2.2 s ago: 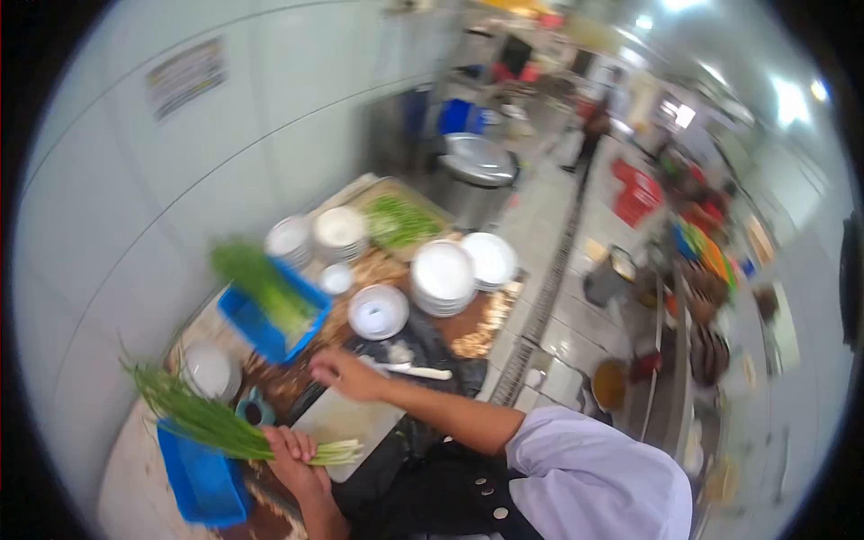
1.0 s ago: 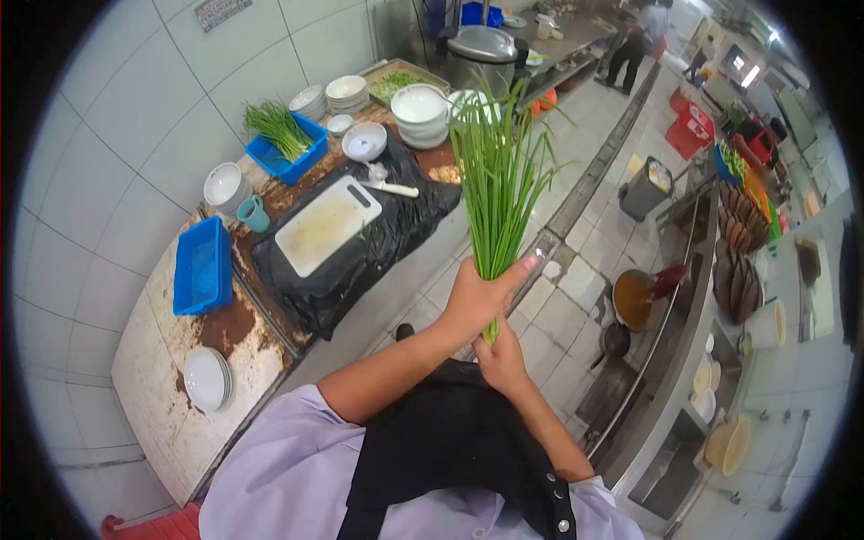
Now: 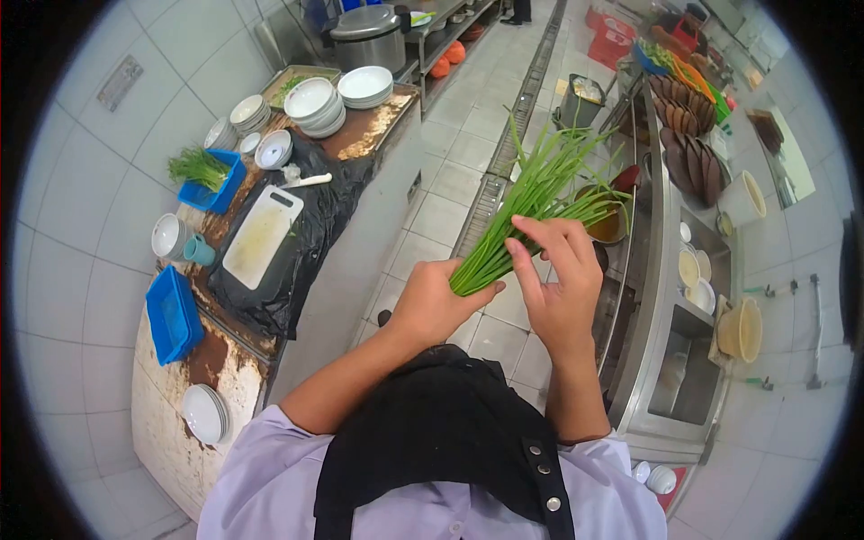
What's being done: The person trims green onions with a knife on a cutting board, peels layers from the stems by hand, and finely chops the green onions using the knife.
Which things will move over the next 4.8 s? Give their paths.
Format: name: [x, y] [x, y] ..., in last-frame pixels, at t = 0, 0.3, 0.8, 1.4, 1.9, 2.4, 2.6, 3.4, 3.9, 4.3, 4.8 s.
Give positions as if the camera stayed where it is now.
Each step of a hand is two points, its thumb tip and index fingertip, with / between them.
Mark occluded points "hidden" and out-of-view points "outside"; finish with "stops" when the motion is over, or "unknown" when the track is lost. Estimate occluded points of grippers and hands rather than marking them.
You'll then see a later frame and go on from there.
bunch of green onions: [502, 246] [483, 255] [413, 264] [247, 285] [209, 351] [251, 388] [237, 381] [197, 394] [200, 388] [212, 341] [256, 264]
empty blue plastic tub: [173, 315] [173, 315] [173, 315] [173, 315] [173, 315] [174, 319] [184, 329] [204, 333] stops
left hand: [496, 284]/[480, 283] [484, 292]/[468, 287] [415, 288]/[404, 287] [259, 303]/[260, 310] [220, 336]/[228, 340] [262, 370]/[272, 372] [248, 372]/[256, 381] [202, 397]/[215, 407] [198, 393]/[209, 395] [209, 333]/[218, 340] [256, 242]/[264, 249]
right hand: [512, 249]/[521, 225] [490, 256]/[503, 232] [427, 244]/[429, 244] [297, 247]/[295, 246] [215, 296]/[216, 300] [194, 342]/[187, 338] [207, 339]/[201, 337] [200, 392]/[179, 394] [201, 361]/[203, 361] [216, 320]/[218, 314] [267, 238]/[273, 232]

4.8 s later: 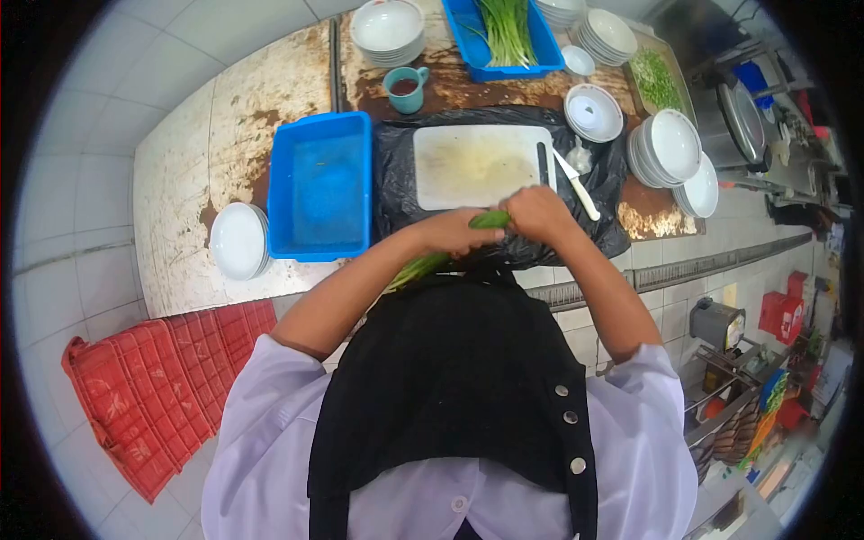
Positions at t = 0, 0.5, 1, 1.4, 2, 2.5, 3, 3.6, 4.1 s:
bunch of green onions: [466, 232] [464, 199] [459, 195] [457, 197] [460, 194] [457, 195] [458, 192] [461, 184] [464, 183]
white-handled knife: [575, 182] [567, 166] [586, 202] [527, 192] [525, 186] [524, 212] [525, 231] [524, 230] [530, 221]
left hand: [500, 236]/[495, 243] [490, 187]/[475, 184] [479, 181]/[472, 181] [480, 181]/[471, 180] [486, 184]/[474, 179] [485, 183]/[474, 180] [487, 182]/[475, 178] [488, 177]/[476, 177] [491, 177]/[479, 178]
right hand: [503, 218]/[513, 218] [566, 181]/[574, 169] [593, 216]/[596, 212] [533, 212]/[541, 213] [526, 204]/[536, 209] [524, 234]/[533, 239] [523, 254]/[533, 259] [522, 255]/[532, 261] [529, 246]/[526, 265]

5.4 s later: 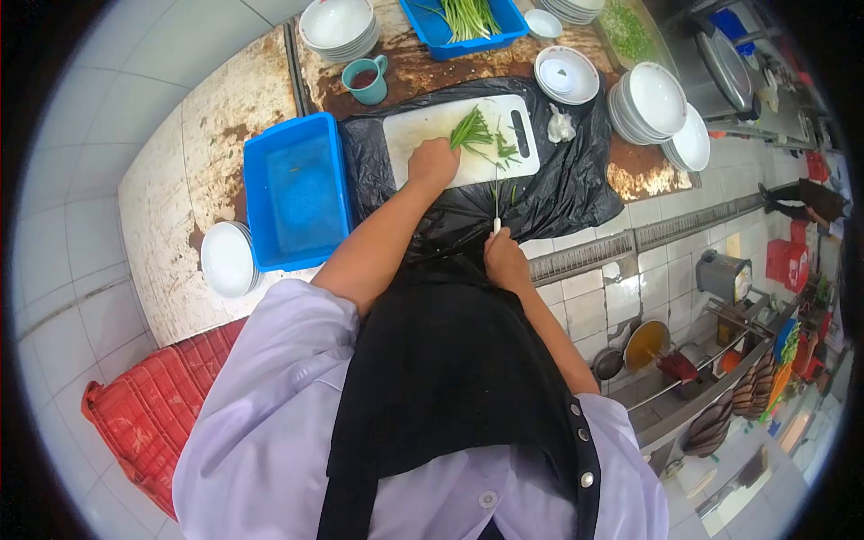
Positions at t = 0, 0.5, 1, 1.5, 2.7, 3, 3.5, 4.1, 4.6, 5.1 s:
bunch of green onions: [435, 162] [426, 159] [413, 183] [415, 205] [435, 219] [440, 223] [405, 276] [439, 261] [446, 252] [448, 249]
white-handled knife: [497, 213] [506, 210] [562, 160] [566, 169] stops
green onion trimmings: [505, 148] [505, 148] [505, 148] [499, 138] hidden hidden hidden [309, 230] stops
left hand: [458, 149]/[447, 153] [450, 144]/[439, 149] [441, 168]/[422, 181] [439, 191]/[426, 204] [452, 213]/[439, 225] [456, 224]/[444, 230] [468, 258]/[471, 232] [454, 270]/[443, 270] [464, 258]/[453, 258] [466, 254]/[454, 254]
right hand: [491, 235]/[501, 241] [500, 232]/[510, 236] [562, 183]/[576, 170] [485, 144]/[492, 107] [473, 135]/[482, 126] [474, 107]/[481, 114] [259, 205]/[274, 199] [518, 131]/[520, 124] [501, 123]/[503, 123] [480, 114]/[486, 114]

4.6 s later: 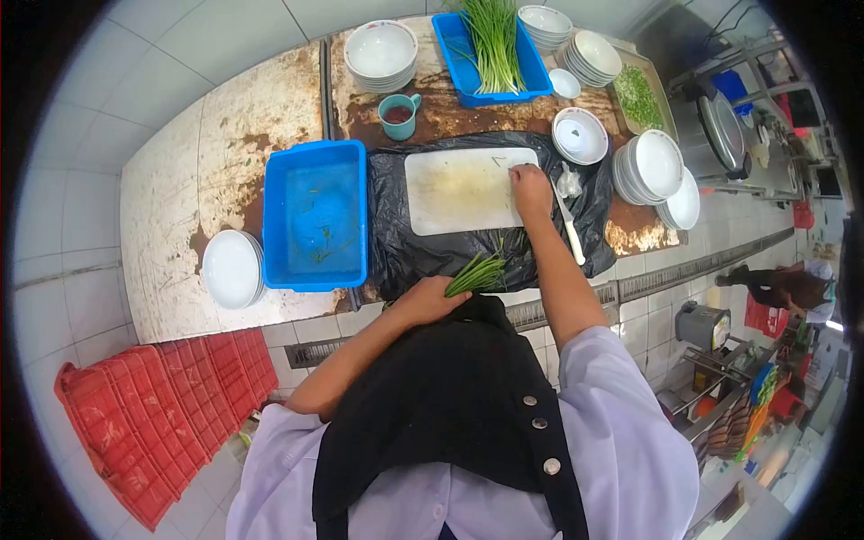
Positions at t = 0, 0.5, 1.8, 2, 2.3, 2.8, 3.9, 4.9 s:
bunch of green onions: [454, 288] [456, 285] [431, 254] [428, 252] [424, 252] [434, 277] [461, 239] [451, 269]
left hand: [470, 295]/[459, 293] [473, 290]/[460, 290] [449, 254]/[440, 255] [447, 254]/[439, 254] [442, 258]/[438, 255] [444, 289]/[442, 283] [507, 246]/[468, 254] [524, 259]/[492, 278]
right hand: [514, 173]/[516, 173] [496, 162]/[501, 162] [515, 240]/[518, 238] [504, 238]/[510, 238] [500, 240]/[508, 238] [357, 208]/[353, 193] [513, 229]/[510, 203] [510, 273]/[518, 255]

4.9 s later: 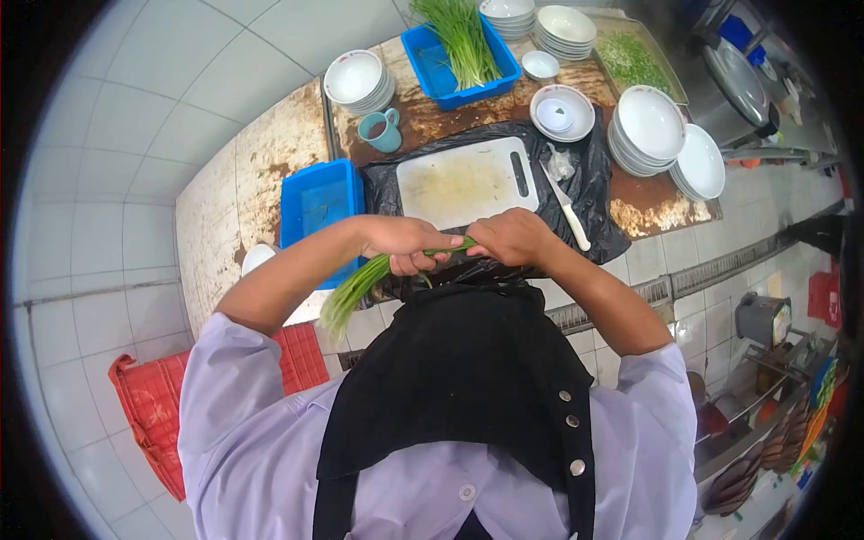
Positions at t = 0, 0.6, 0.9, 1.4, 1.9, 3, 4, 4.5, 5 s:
bunch of green onions: [398, 256] [428, 243] [425, 210] [420, 210] [397, 208] [427, 199] [436, 193] stops
white-handled knife: [564, 205] [564, 205] [564, 205] [564, 205] [564, 205] [564, 205] [560, 203] [569, 206] [526, 197]
left hand: [464, 239]/[433, 261] [463, 236]/[436, 249] [457, 211]/[431, 215] [462, 211]/[427, 217] [415, 207]/[395, 217] [471, 202]/[453, 204] [473, 194]/[449, 195] [475, 198]/[451, 198] [474, 182]/[448, 193]
right hand: [469, 258]/[480, 240] [478, 244]/[488, 230] [476, 210]/[481, 201] [471, 207]/[476, 200] [436, 207]/[445, 198] [502, 188]/[510, 190] [568, 222]/[575, 212] [573, 224]/[581, 212] [529, 220]/[535, 205]

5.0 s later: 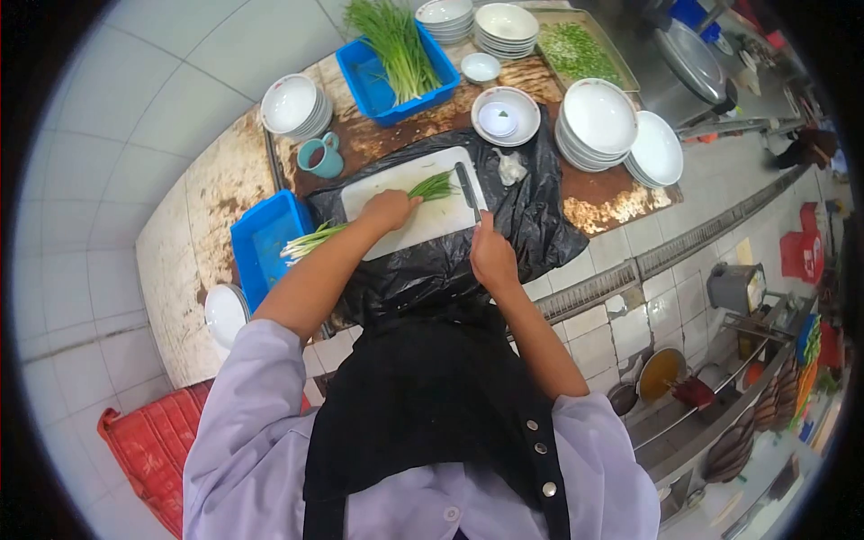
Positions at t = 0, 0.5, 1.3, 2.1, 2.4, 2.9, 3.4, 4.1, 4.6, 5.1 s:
bunch of green onions: [382, 213] [376, 216] [375, 218] [377, 221] [376, 220] [357, 230] [325, 273] [323, 323] [294, 301] [306, 298]
white-handled knife: [475, 208] [454, 194] [453, 199] [464, 233] [465, 239] [505, 195] [510, 213] stops
left hand: [422, 198]/[399, 211] [421, 200]/[401, 212] [419, 200]/[400, 213] [420, 200]/[402, 211] [419, 202]/[402, 211] [373, 223]/[357, 249] [335, 264]/[335, 286] [331, 326]/[336, 332] [296, 305]/[307, 311] [310, 304]/[314, 308]
right hand: [479, 232]/[485, 216] [464, 228]/[457, 194] [457, 234]/[453, 198] [467, 276]/[466, 235] [472, 287]/[471, 245] [486, 231]/[494, 199] [453, 200]/[454, 189] [276, 251]/[271, 240] [423, 190]/[417, 170] [428, 232]/[430, 198]

